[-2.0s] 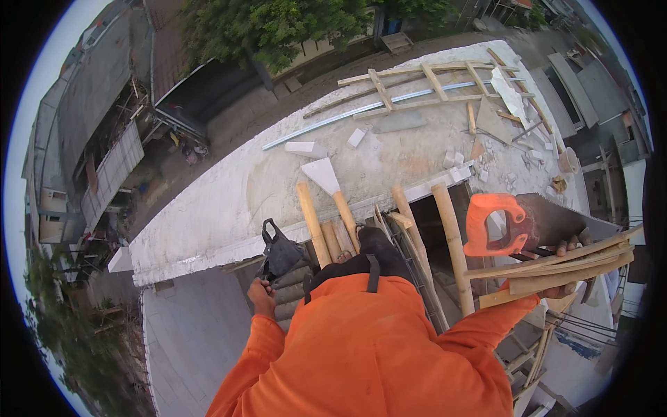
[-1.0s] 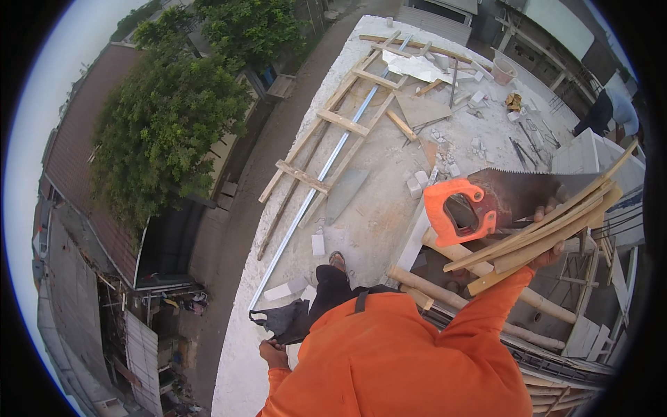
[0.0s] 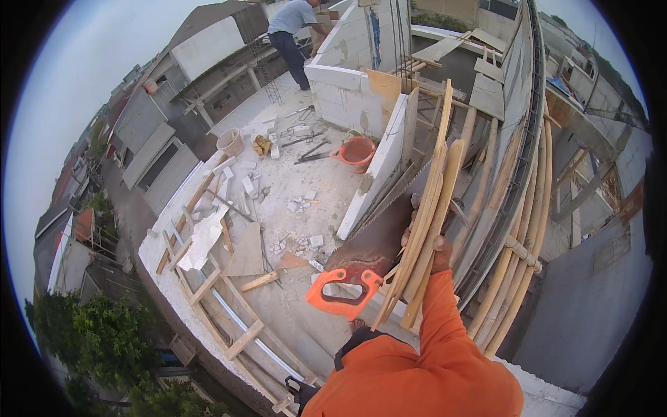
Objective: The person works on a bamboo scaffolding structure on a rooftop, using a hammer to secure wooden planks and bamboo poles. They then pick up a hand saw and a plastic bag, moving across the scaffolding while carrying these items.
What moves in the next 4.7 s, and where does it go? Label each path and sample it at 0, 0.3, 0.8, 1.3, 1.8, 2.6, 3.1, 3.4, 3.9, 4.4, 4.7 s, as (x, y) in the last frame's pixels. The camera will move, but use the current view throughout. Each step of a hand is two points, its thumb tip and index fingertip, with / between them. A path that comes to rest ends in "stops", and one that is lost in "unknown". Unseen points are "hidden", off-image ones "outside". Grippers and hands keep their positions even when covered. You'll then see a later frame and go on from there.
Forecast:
black plastic bag: (303, 394) (284, 356) (265, 301) (267, 261) (255, 259) (259, 314) (257, 296) (255, 289) (257, 284) (264, 290) (267, 286)
orange-handled saw bunched with wooden strips and hammer: (401, 242) (401, 218) (414, 221) (401, 234) (385, 212) (364, 171) (375, 183) (393, 195) (411, 218) (422, 247) (433, 282)
left hand: (286, 404)/(290, 403) (263, 369)/(267, 369) (247, 312)/(249, 313) (248, 271)/(249, 272) (242, 272)/(245, 275) (257, 328)/(260, 329) (247, 316)/(250, 317) (241, 305)/(242, 307) (237, 297)/(239, 299) (242, 309)/(239, 310) (244, 302)/(241, 303)
right hand: (436, 241)/(417, 213) (432, 217)/(418, 196) (449, 230)/(449, 205) (418, 252)/(439, 228) (401, 220)/(412, 196) (389, 167)/(390, 140) (402, 182)/(407, 156) (421, 201)/(434, 172) (432, 234)/(444, 206) (441, 272)/(460, 242) (446, 316)/(476, 286)

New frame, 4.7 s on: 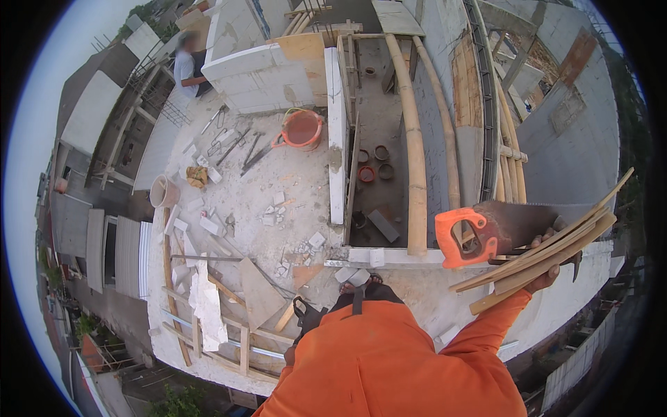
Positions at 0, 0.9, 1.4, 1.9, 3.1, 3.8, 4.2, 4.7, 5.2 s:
black plastic bag: (308, 318) (306, 298) (304, 305) (317, 302) (339, 295) (359, 270) (357, 285) (362, 274) (368, 262)
orange-handled saw bunched with wooden strips and hammer: (523, 245) (548, 273) (556, 264) (573, 293) (597, 255) (604, 255) (602, 256) (604, 244) (607, 287)
left hand: (302, 348)/(299, 351) (281, 318)/(284, 319) (292, 329)/(289, 331) (297, 316)/(299, 321) (322, 315)/(324, 314) (337, 290)/(340, 291) (340, 296)/(342, 296) (348, 296)/(350, 297) (355, 275)/(358, 276)
right hand: (555, 270)/(558, 231) (565, 312)/(580, 274) (573, 309)/(592, 269) (586, 344)/(607, 302) (611, 287)/(619, 256) (616, 288)/(625, 258) (614, 289)/(624, 260) (618, 275)/(623, 247) (615, 321)/(625, 294)

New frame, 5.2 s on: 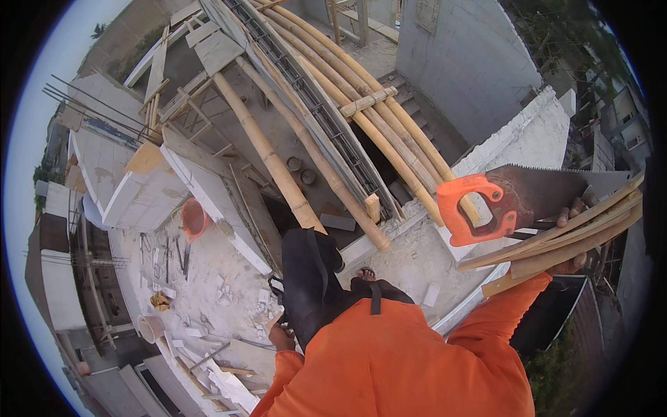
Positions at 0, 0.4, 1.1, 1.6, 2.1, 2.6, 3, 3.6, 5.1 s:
black plastic bag: (281, 308) (287, 292) (358, 247) (395, 239) (411, 245) (420, 227) (420, 200) (414, 175) (376, 43)
orange-handled saw bunched with wooden strips and hammer: (542, 217) (571, 284) (601, 290) (600, 265) (610, 207) (611, 178) (611, 161) (590, 123) (539, 5)
left hand: (278, 324)/(280, 324) (269, 304)/(273, 306) (322, 257)/(325, 262) (372, 249)/(372, 253) (385, 261)/(388, 264) (402, 244)/(406, 248) (406, 221)/(408, 231) (403, 191)/(403, 200) (350, 48)/(356, 50)
right hand: (579, 262)/(584, 209) (586, 337)/(608, 296) (604, 348)/(624, 309) (612, 312)/(624, 288) (626, 241)/(628, 212) (633, 212)/(633, 185) (639, 196)/(635, 167) (625, 155)/(614, 122) (568, 13)/(556, 3)

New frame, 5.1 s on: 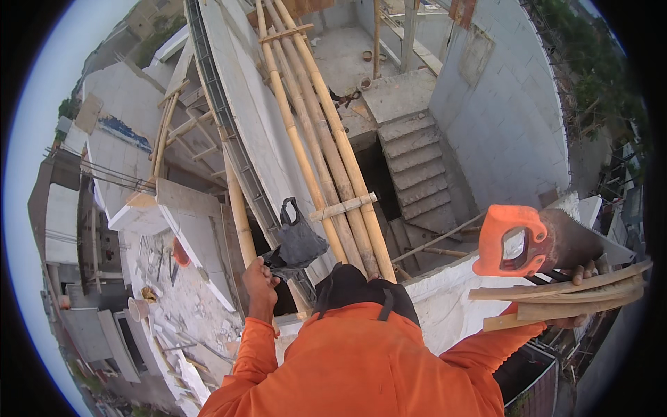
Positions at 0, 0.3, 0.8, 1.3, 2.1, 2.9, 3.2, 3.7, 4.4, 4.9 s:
black plastic bag: (297, 243) (290, 227) (285, 182) (259, 111) (252, 45) (250, 36) (248, 24) (241, 11) outside outside
orange-handled saw bunched with wooden strips and hammer: (559, 265) (571, 238) (543, 125) (489, 48) outside outside outside outside outside outside
left hand: (261, 259)/(263, 267) (258, 237)/(260, 243) (257, 194)/(257, 199) (238, 119)/(236, 124) (230, 54)/(230, 57) (234, 38)/(235, 39) (232, 30)/(233, 31) (229, 14)/(230, 14) (229, 2)/(229, 2) outside
right hand: (577, 321)/(592, 273) (594, 294)/(602, 246) (599, 179)/(588, 119) (546, 59)/(540, 34) outside outside outside outside outside outside

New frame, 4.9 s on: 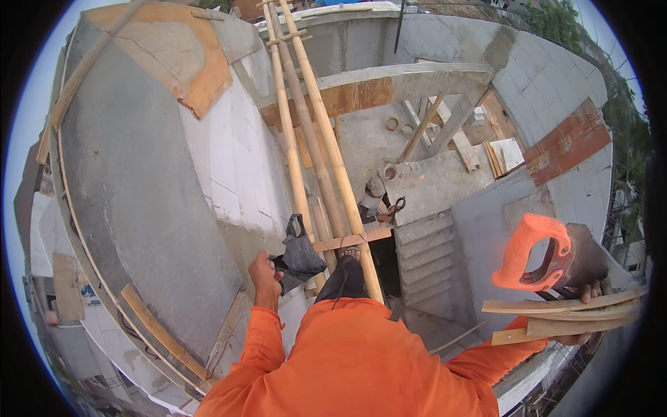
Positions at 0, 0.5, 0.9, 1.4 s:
black plastic bag: (300, 254) (276, 171) (269, 129) (256, 83)
orange-handled saw bunched with wooden strips and hammer: (567, 281) (564, 168) (498, 71) outside
left hand: (266, 252)/(269, 256) (250, 180)/(251, 186) (240, 131)/(241, 135) (233, 91)/(235, 94)
right hand: (588, 337)/(603, 294) (606, 213)/(609, 170) (535, 90)/(535, 66) outside

